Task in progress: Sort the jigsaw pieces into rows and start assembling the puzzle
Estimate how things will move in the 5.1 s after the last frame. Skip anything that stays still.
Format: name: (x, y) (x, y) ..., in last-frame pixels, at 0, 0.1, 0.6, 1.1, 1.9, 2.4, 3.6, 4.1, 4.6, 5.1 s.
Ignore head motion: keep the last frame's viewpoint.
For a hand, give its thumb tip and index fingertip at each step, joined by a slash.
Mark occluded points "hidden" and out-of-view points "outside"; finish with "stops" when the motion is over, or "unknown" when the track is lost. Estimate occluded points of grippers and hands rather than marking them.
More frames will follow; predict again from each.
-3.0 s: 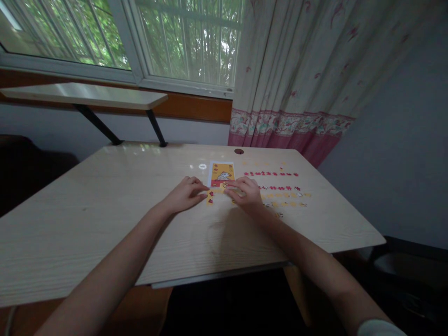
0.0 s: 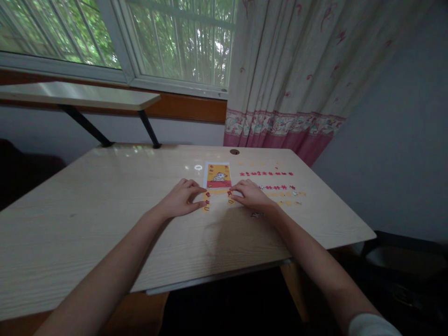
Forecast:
yellow jigsaw piece: hidden hidden hidden hidden hidden hidden (241, 163) (241, 164) (232, 184) (225, 184)
left hand: (206, 205)/(208, 191) (205, 204)/(208, 190) (205, 196)/(206, 187) (202, 198)/(204, 189) (205, 201)/(208, 192) (205, 200)/(207, 190) (202, 196)/(207, 191) (203, 196)/(207, 191) (214, 189)/(216, 190) (225, 182)/(223, 186)
right hand: (231, 197)/(230, 191) (231, 197)/(230, 191) (227, 193)/(226, 184) (231, 192)/(229, 188) (230, 197)/(228, 191) (230, 196)/(228, 191) (242, 165)/(240, 162) (242, 166)/(241, 165) (232, 185)/(231, 181) (227, 188)/(226, 181)

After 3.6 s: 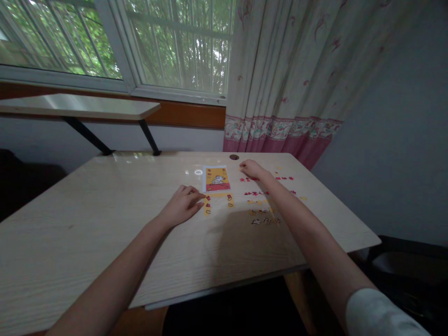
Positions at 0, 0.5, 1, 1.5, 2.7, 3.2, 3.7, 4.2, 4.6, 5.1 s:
yellow jigsaw piece: (241, 168) (241, 169) (232, 190) (225, 190) (232, 210) stops
left hand: (203, 203)/(207, 198) (204, 203)/(208, 198) (215, 195)/(217, 197) (225, 189)/(224, 193) (203, 198)/(205, 194) (206, 205)/(207, 196) (207, 205)/(207, 196) (205, 206)/(207, 195) (206, 210)/(208, 196) (206, 211)/(208, 195)
right hand: (242, 170)/(240, 168) (242, 172)/(241, 170) (233, 191)/(232, 187) (228, 194)/(226, 187) (235, 213)/(235, 208) (234, 212)/(233, 209) (234, 211)/(233, 210) (236, 203)/(231, 195) (234, 207)/(229, 197) (234, 206)/(229, 197)

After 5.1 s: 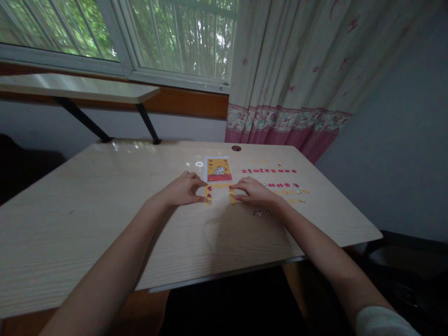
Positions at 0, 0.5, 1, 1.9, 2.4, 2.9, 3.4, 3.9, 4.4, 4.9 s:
yellow and red jigsaw piece: (279, 165) (279, 165) (279, 165) (279, 165) (279, 166) (279, 166) (277, 165) (251, 174) (233, 205) (232, 204)
left hand: (207, 201)/(208, 186) (206, 201)/(208, 186) (206, 200)/(208, 186) (206, 198)/(206, 186) (205, 198)/(205, 186) (206, 196)/(205, 186) (207, 196)/(206, 186) (208, 189)/(210, 182) (209, 193)/(211, 187) (209, 194)/(210, 187)
right hand: (235, 198)/(230, 188) (235, 198)/(230, 188) (235, 198)/(230, 188) (235, 198)/(230, 188) (259, 171)/(258, 170) (279, 165)/(284, 167) (277, 167)/(278, 168) (255, 176)/(255, 175) (238, 205)/(236, 204) (235, 206)/(236, 205)

